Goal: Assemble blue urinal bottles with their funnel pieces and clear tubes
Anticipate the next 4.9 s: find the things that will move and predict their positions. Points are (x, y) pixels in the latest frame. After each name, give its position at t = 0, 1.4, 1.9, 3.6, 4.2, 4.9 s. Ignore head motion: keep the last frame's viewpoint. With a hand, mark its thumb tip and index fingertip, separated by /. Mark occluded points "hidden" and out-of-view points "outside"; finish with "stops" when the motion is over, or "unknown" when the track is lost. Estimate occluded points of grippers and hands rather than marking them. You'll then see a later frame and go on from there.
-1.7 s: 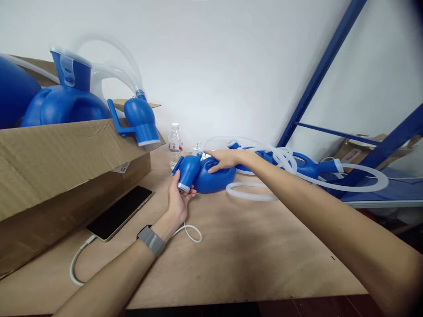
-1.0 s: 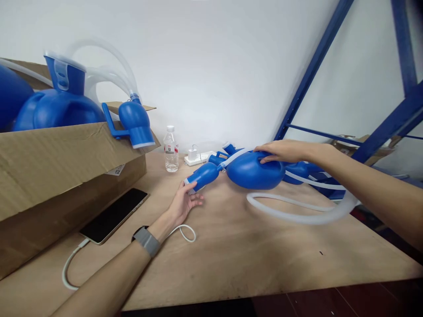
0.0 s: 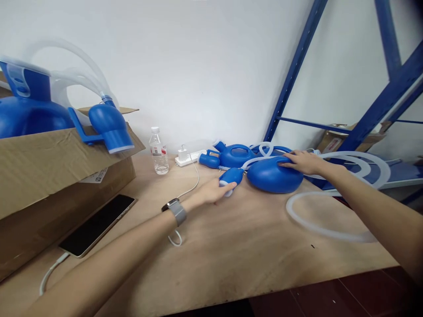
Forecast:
blue urinal bottle: (274, 176) (273, 184) (282, 191) stops
blue funnel piece: (231, 177) (244, 170) (244, 173) (252, 170) stops
clear corrugated tube: (324, 232) outside (394, 158) stops
blue urinal bottle: (237, 156) (237, 156) (231, 160) (229, 150) (217, 199) (210, 199)
blue funnel piece: (210, 160) (210, 160) (210, 160) (197, 125) (181, 190) (175, 190)
clear corrugated tube with cap: hidden hidden hidden (147, 78) (61, 230) (63, 276)
left hand: (237, 183)/(228, 185) (239, 184)/(233, 168) (243, 187)/(239, 168) (251, 218)/(257, 210) (184, 191)/(171, 168) unknown
right hand: (277, 163)/(279, 158) (262, 156)/(256, 153) (217, 157)/(225, 137) (214, 127)/(230, 92) (189, 186)/(183, 139) (185, 198)/(187, 178)

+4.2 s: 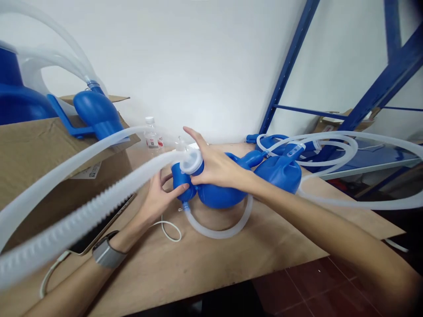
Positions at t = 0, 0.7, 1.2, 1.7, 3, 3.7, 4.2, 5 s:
clear corrugated tube with cap: (59, 231) (70, 275) (65, 279) (62, 286) (74, 232) (78, 195) (67, 181) (55, 199)
white plastic ring: hidden hidden hidden hidden hidden (188, 160) (189, 171) hidden
right hand: (192, 177)/(183, 128) (189, 190)/(189, 170) (190, 192)/(195, 172) (187, 194)/(197, 175) (210, 181)/(218, 157) (211, 179)/(220, 157) (212, 179)/(220, 167) (203, 169)/(207, 169)

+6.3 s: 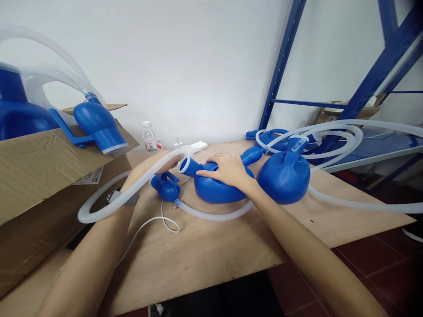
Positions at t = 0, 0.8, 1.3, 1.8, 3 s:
clear corrugated tube with cap: (84, 216) (99, 226) (99, 228) hidden (102, 236)
left hand: (186, 153)/(176, 164) (188, 168)/(184, 170) (191, 164)/(186, 171) unknown

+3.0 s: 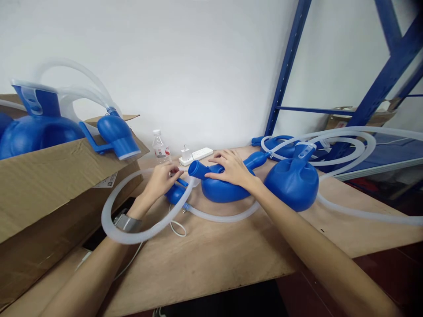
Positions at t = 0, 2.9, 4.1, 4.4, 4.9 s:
blue funnel piece: (176, 192) (179, 203) (180, 204) (184, 195) (183, 199)
clear corrugated tube with cap: (116, 234) (116, 234) (123, 237) (135, 241) (131, 248)
white plastic ring: hidden (164, 199) (164, 187) hidden hidden
translucent round lid: hidden (157, 184) (161, 208) stops
left hand: (184, 171)/(179, 177) (151, 174)/(154, 180) (167, 179)/(156, 194) (169, 188)/(158, 197) (166, 193)/(170, 186)
right hand: (205, 174)/(208, 163) (179, 222)/(177, 191) (182, 223)/(179, 194) (180, 216)/(185, 197) (210, 212)/(215, 195)

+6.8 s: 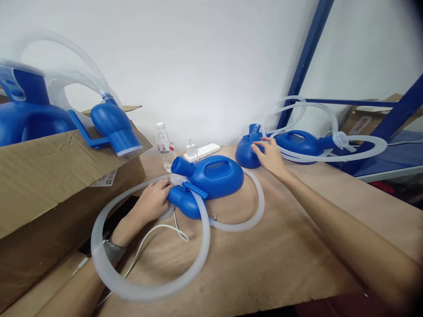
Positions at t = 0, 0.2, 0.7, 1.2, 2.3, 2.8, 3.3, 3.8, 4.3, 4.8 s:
clear corrugated tube: (288, 102) (297, 99) stops
blue funnel piece: (186, 201) (186, 201) (218, 205) (220, 217) (216, 219) (211, 215) (222, 220) (220, 220) (177, 177) (166, 172)
clear corrugated tube with cap: (119, 286) (119, 286) (214, 281) (240, 242) (269, 292) (264, 305) (271, 278) (269, 281) (270, 288) (271, 310)
left hand: (166, 195)/(177, 188) (170, 195)/(180, 188) (192, 207)/(200, 201) (177, 219)/(188, 219) (208, 233)/(208, 216) (201, 227)/(205, 205) (210, 232)/(214, 209) (210, 237)/(211, 208) (165, 176)/(167, 188) (162, 171)/(157, 172)
right hand: (250, 145)/(249, 144) (224, 199)/(218, 177) (253, 204)/(245, 203) (271, 165)/(270, 175) (240, 211)/(246, 216) (235, 224)/(232, 219) (249, 221)/(262, 228) (247, 218)/(251, 228) (267, 201)/(257, 199) (301, 197)/(286, 174)

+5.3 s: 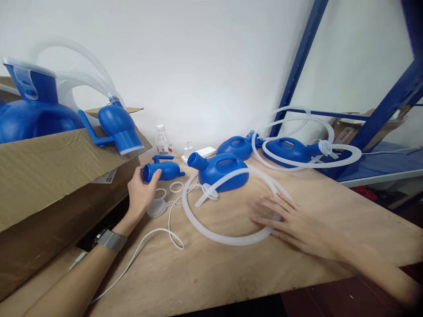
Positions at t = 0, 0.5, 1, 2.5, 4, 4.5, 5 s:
blue funnel piece: (162, 171) (178, 184) (220, 180) (202, 185) (216, 188) stops
clear corrugated tube with cap: (238, 240) (259, 274) (261, 279) stops
white plastic ring: (159, 194) hidden hidden hidden (197, 189) stops
left hand: (158, 169)/(149, 167) (171, 186)/(164, 171) (192, 173)/(193, 170) (179, 195)/(181, 193) (202, 199)/(196, 176) (208, 203)/(201, 179) (205, 197)/(198, 179)
right hand: (272, 232)/(253, 220) (262, 189)/(248, 179) (213, 195)/(223, 156) (203, 194)/(202, 164) (212, 201)/(213, 176) (216, 202)/(214, 178) (218, 201)/(215, 176)

